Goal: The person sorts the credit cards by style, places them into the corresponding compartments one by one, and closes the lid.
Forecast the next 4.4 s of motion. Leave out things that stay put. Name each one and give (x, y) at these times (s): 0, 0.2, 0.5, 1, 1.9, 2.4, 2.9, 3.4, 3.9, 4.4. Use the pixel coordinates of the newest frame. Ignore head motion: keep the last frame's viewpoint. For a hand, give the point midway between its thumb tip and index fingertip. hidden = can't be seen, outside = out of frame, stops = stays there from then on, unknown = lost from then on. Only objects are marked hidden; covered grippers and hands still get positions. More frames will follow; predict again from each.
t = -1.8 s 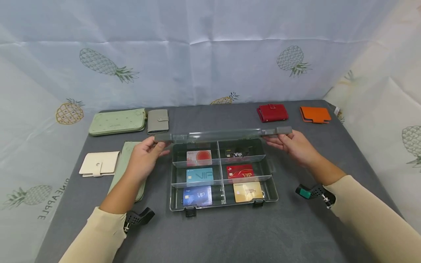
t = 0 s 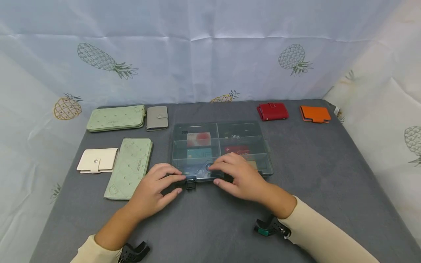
left hand: (182, 186) (183, 187) (183, 187) (185, 184) (228, 182) (253, 181) (251, 174) (251, 176) stops
right hand: (212, 177) (196, 185) (193, 185) (193, 181) (232, 180) (258, 181) (258, 179) (260, 177) stops

